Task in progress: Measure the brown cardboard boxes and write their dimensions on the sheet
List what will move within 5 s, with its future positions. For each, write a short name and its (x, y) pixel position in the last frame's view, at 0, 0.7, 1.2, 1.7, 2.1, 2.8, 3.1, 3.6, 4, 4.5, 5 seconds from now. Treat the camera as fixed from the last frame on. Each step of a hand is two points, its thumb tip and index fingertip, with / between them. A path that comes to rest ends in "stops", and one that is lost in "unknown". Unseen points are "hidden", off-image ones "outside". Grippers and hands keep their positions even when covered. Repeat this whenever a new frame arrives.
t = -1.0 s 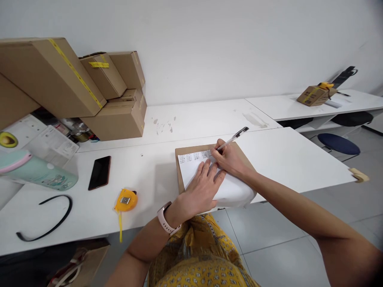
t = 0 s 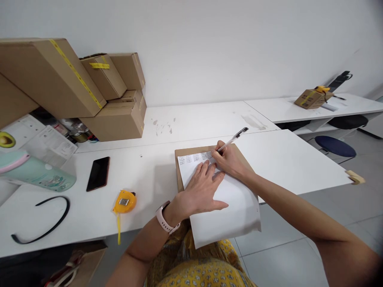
clear pen with black cap: (232, 140) (233, 139) (234, 138) (233, 139) (234, 138) (233, 138) (233, 138) (234, 138) (234, 138) (234, 138) (265, 142)
right hand: (214, 153)/(219, 154) (215, 153)/(221, 154) (216, 151)/(224, 153) (216, 152)/(223, 154) (217, 152)/(224, 154) (216, 152)/(223, 154) (217, 152)/(223, 154) (217, 152)/(223, 153) (217, 151)/(224, 153) (218, 151)/(225, 153) (235, 138)/(238, 143)

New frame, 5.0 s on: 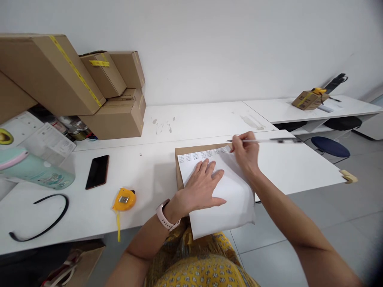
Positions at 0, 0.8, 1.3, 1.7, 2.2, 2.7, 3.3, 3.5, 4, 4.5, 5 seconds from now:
clear pen with black cap: (263, 141) (370, 207) (275, 183) (255, 186) stops
white sheet of paper: (218, 190) (297, 172) (264, 186) (271, 193) stops
yellow tape measure: (124, 199) (124, 199) (129, 197) (146, 213) (217, 240) (156, 177) (166, 177) (166, 174) (165, 174) (221, 257) (255, 235)
left hand: (226, 203)/(222, 173) (156, 178)/(143, 161) (137, 193)/(125, 185) (146, 204)/(150, 192) (228, 247)/(222, 211) (159, 170)/(163, 163) (170, 171)/(175, 167) (170, 168)/(175, 164) (169, 166)/(176, 165) (239, 286)/(232, 230) (269, 227)/(247, 215)
right hand: (234, 137)/(238, 142) (337, 181)/(355, 193) (275, 179)/(274, 179) (284, 177)/(279, 177) (224, 227)/(227, 235) (265, 149)/(270, 161) (239, 150)/(235, 159) (238, 152)/(235, 160) (238, 152)/(235, 161) (237, 138)/(235, 145) (203, 146)/(211, 150)

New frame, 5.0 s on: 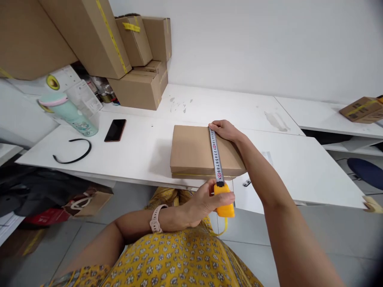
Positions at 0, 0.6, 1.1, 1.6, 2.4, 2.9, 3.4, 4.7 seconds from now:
yellow tape measure: (224, 199) (196, 207) (159, 171) (187, 179) (197, 193) (193, 193) (186, 200) (143, 160)
flat brown cardboard box: (206, 151) (206, 151) (205, 154) (206, 144) (208, 141) (207, 141) (204, 148) (208, 143)
left hand: (237, 195)/(226, 188) (206, 219)/(204, 190) (165, 173)/(164, 156) (190, 196)/(193, 171) (202, 213)/(203, 192) (196, 211)/(200, 192) (188, 222)/(195, 191) (152, 165)/(138, 145)
right hand: (208, 125)/(215, 132) (250, 112)/(240, 120) (242, 153)/(240, 146) (233, 126)/(228, 126) (230, 126)/(215, 118) (230, 127)/(215, 119) (214, 141)/(217, 130) (254, 171)/(262, 174)

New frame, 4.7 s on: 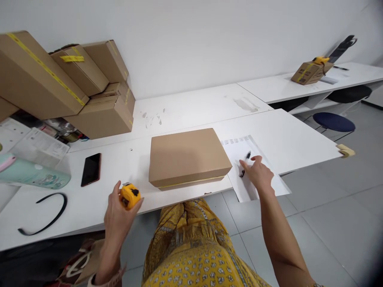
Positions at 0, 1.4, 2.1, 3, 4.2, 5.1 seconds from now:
clear pen with black cap: (245, 163) hidden (207, 171) (211, 121) (207, 120) (206, 121)
white sheet of paper: (251, 168) hidden (196, 180) (194, 167) (191, 161) (191, 162)
yellow tape measure: (129, 196) (116, 192) stops
left hand: (142, 196)/(119, 181) (163, 169)/(165, 155) (188, 182)/(185, 160) (213, 179)/(205, 152) (212, 174)/(205, 150) (211, 173)/(205, 149)

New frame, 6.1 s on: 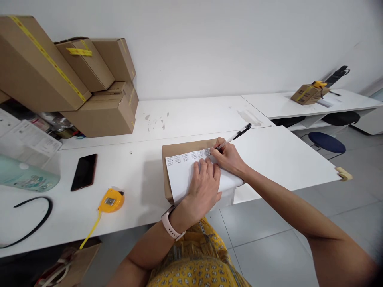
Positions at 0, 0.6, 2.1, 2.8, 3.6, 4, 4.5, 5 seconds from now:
clear pen with black cap: (232, 138) (232, 139) (233, 137) (236, 135) (235, 135) (236, 135) (242, 135) (243, 136)
right hand: (212, 150)/(217, 152) (212, 149)/(218, 151) (213, 149)/(218, 151) (215, 149)/(220, 150) (215, 149)/(219, 150) (216, 148)/(221, 149) (219, 148)/(225, 149) (219, 148)/(225, 150)

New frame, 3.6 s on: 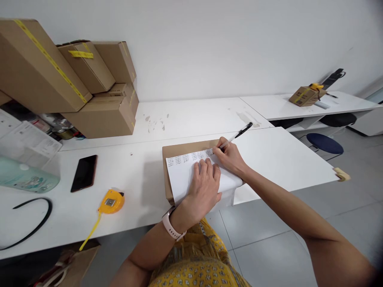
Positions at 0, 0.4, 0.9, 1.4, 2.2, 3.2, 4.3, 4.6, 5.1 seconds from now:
clear pen with black cap: (235, 136) (236, 136) (241, 136) (242, 137) (255, 174) (268, 180) (241, 184) stops
white sheet of paper: (203, 177) (203, 177) (205, 179) (204, 177) (211, 196) (252, 183) (255, 190) stops
yellow tape measure: (111, 202) (111, 202) (111, 202) (111, 202) (111, 202) hidden (194, 212) (149, 181) (138, 171)
left hand: (221, 190)/(215, 164) (220, 191)/(215, 164) (226, 192)/(220, 165) (223, 188)/(220, 167) (236, 201)/(220, 166) unknown
right hand: (215, 150)/(219, 151) (216, 148)/(221, 150) (219, 148)/(225, 150) (219, 149)/(225, 151) (250, 155)/(249, 159) (265, 173)/(265, 174) (209, 199)/(217, 214) (248, 148)/(253, 160) (226, 152)/(231, 160)

